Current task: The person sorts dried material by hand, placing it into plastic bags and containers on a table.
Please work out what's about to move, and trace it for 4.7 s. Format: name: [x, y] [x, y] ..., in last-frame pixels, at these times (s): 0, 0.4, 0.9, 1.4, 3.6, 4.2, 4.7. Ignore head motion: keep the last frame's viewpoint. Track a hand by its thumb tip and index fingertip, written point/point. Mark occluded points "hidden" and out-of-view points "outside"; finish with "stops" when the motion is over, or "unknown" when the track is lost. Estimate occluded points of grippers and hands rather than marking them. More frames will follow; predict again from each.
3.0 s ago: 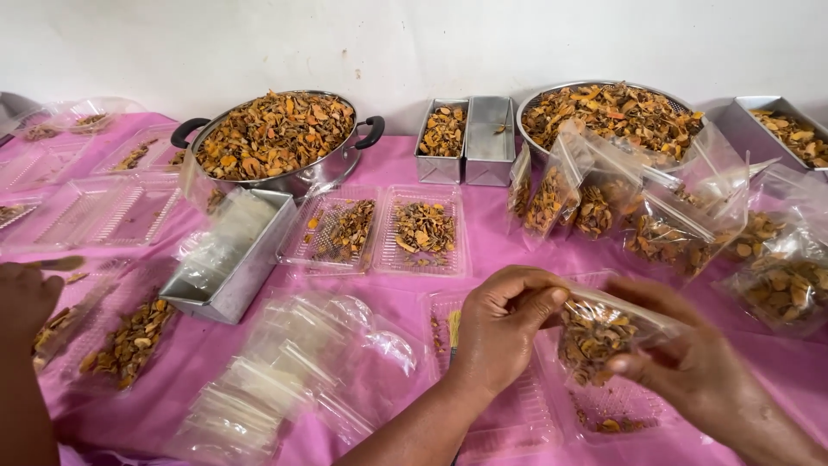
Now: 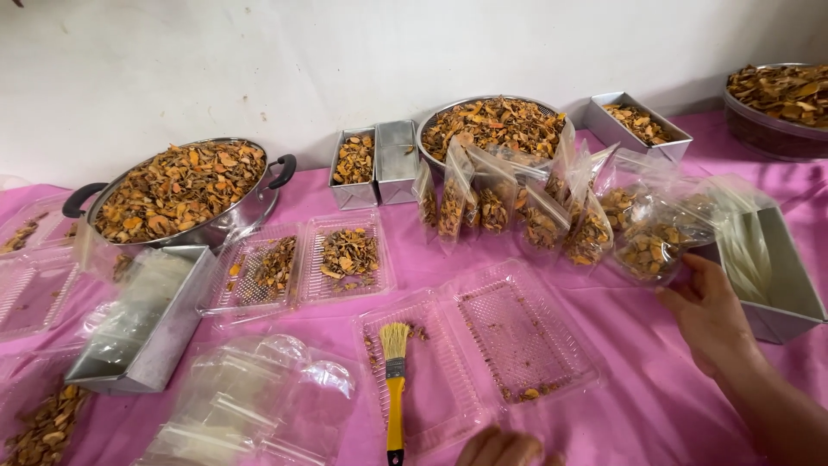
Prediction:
empty clear clamshell container: [476, 352] [476, 352] [476, 352] [476, 352] [434, 373] [386, 368] [363, 317]
wide zip bag of dried slices: [656, 243] [647, 237] [632, 210] [623, 221] stops
left hand: [555, 459]/[538, 457] [541, 406]/[545, 402] [548, 417]/[554, 417] [531, 430]/[530, 409] [441, 402]/[456, 410] [416, 426]/[424, 431] [385, 372]/[405, 368]
right hand: [660, 289]/[679, 260] [660, 280]/[666, 254] [633, 264]/[636, 253] [500, 373]/[508, 381] outside outside [370, 420]/[383, 385]

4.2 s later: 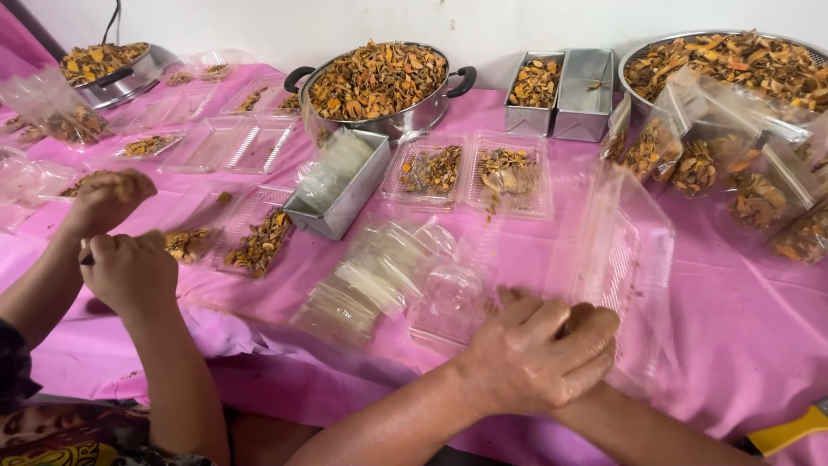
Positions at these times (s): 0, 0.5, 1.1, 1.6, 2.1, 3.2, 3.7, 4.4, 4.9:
empty clear clamshell container: [569, 272] [561, 218] [582, 206] [586, 200] [577, 174] [431, 102] [435, 102] [462, 121] [429, 131]
clear clamshell container with dried slices: [467, 173] [467, 173] [467, 173] [467, 173] [467, 173] [470, 181] [510, 215] [539, 263] [524, 231]
left hand: [596, 328]/[594, 339] [583, 269]/[594, 276] [597, 246]/[615, 267] [619, 243]/[618, 270] [598, 212]/[605, 233] [435, 105]/[445, 110] [440, 109]/[445, 117] [467, 133]/[471, 141] [434, 140]/[440, 147]
right hand: [513, 450]/[514, 441] [489, 331]/[509, 308] [404, 293]/[431, 246] [406, 257]/[432, 245] [404, 264]/[414, 265] [523, 227]/[526, 220] [572, 288]/[575, 292] [614, 362]/[597, 352] [606, 316]/[597, 313]

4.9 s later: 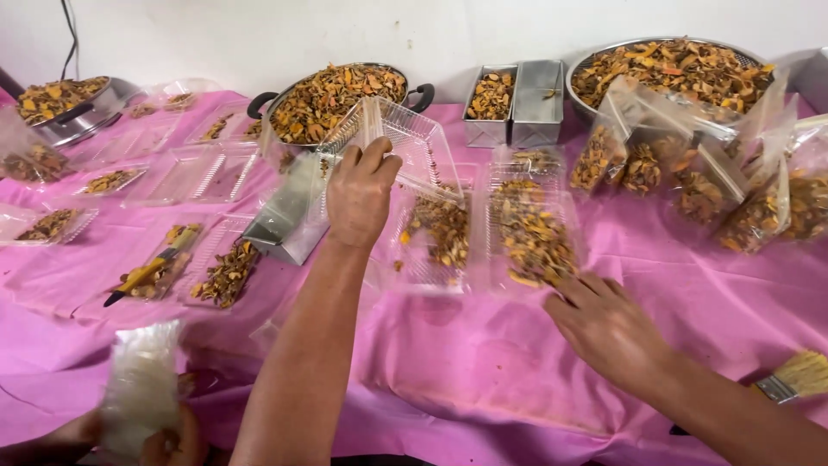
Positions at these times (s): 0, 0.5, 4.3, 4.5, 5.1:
yellow-handled paintbrush: [770, 391] [770, 391] hidden hidden [821, 371]
empty clear clamshell container: [382, 149] [442, 176] [491, 191] stops
clear clamshell container with dried slices: [479, 239] [608, 322] [603, 320] [611, 312] [657, 315]
left hand: [386, 158]/[392, 164] [460, 186]/[464, 184] [578, 401]/[596, 396] [587, 400]/[602, 396] [565, 402]/[572, 347]
right hand: [564, 315]/[555, 313] [744, 399]/[718, 401] unknown

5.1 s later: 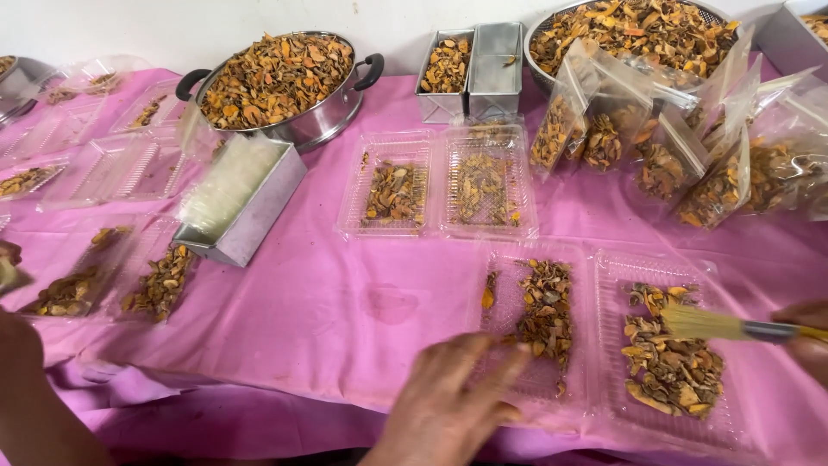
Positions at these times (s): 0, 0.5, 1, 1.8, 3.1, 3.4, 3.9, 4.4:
yellow-handled paintbrush: [770, 331] [561, 294] [652, 319] [655, 328] [636, 290] [574, 297] [592, 248] [615, 257]
empty clear clamshell container: [439, 184] [439, 184] [439, 184] [397, 172] [362, 186] stops
left hand: [519, 404]/[522, 350] [512, 392]/[474, 314] [446, 273]/[448, 223] [403, 223]/[413, 206] [529, 406]/[531, 409] [534, 420]/[537, 407] [537, 397]/[539, 399] [539, 396]/[541, 395]
right hand: [768, 339]/[762, 318] [546, 304]/[523, 283] [648, 332]/[620, 303] [665, 345]/[639, 311] [599, 301]/[579, 281] [559, 304]/[533, 294] [575, 269]/[553, 262] [600, 274]/[589, 277]

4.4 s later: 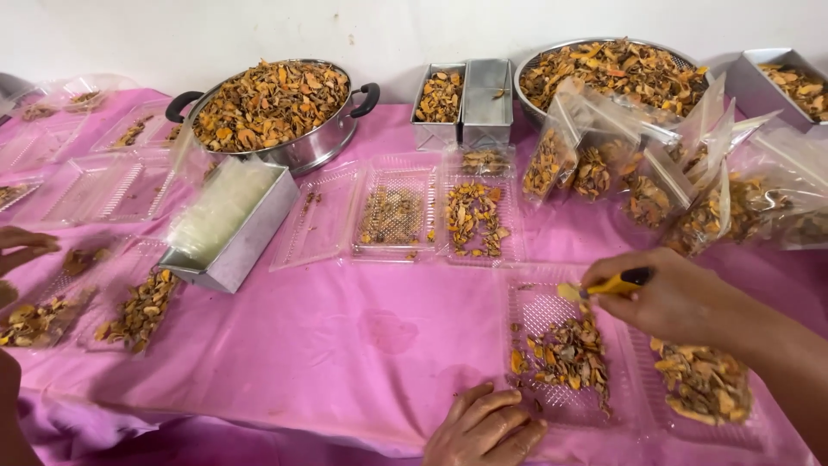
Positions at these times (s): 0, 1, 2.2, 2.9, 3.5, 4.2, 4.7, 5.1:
yellow-handled paintbrush: [608, 285] [607, 280] [585, 340] [616, 281] [607, 355] [724, 360] [724, 339] [726, 356]
left hand: [538, 423]/[541, 423] [540, 424]/[548, 423] [543, 430]/[544, 428] [548, 429]/[548, 424] [547, 430]/[554, 417] [574, 395]/[581, 393] [596, 369]/[600, 353] [589, 401]/[594, 399]
right hand: [594, 301]/[583, 303] [599, 293]/[582, 287] [562, 354]/[536, 346] [609, 295]/[591, 291] [580, 369]/[554, 353] [692, 363]/[669, 340] [706, 332]/[688, 311] [704, 349]/[687, 331]

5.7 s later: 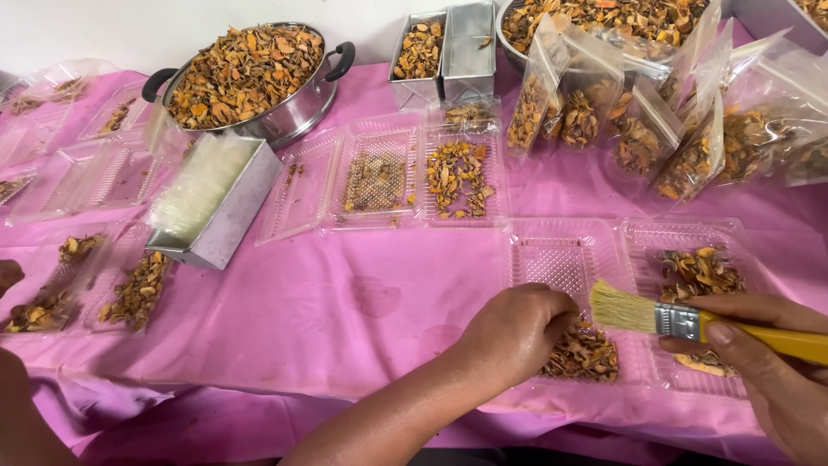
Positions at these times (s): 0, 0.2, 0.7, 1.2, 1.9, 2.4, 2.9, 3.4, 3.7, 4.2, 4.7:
yellow-handled paintbrush: [712, 328] [721, 325] [728, 323] [733, 328] [686, 348] [733, 349] [738, 350] [723, 355] [716, 353] [677, 372] [700, 352]
left hand: [568, 318]/[578, 327] [554, 349]/[573, 354] [561, 351]/[567, 358] [558, 338]/[557, 334] [565, 314]/[580, 278] [547, 247]/[575, 235] [558, 362]/[548, 365] [535, 356]/[535, 363] [540, 348]/[537, 354] [562, 311]/[567, 294] [558, 271]/[561, 264]
right hand: [719, 328]/[696, 299] [733, 327]/[717, 299] [742, 326]/[729, 297] [748, 332]/[733, 303] [675, 355]/[666, 323] [730, 348]/[724, 321] [750, 355]/[745, 325] [725, 359]/[714, 326] [717, 356]/[708, 325] [662, 375]/[656, 341] [696, 362]/[688, 331]

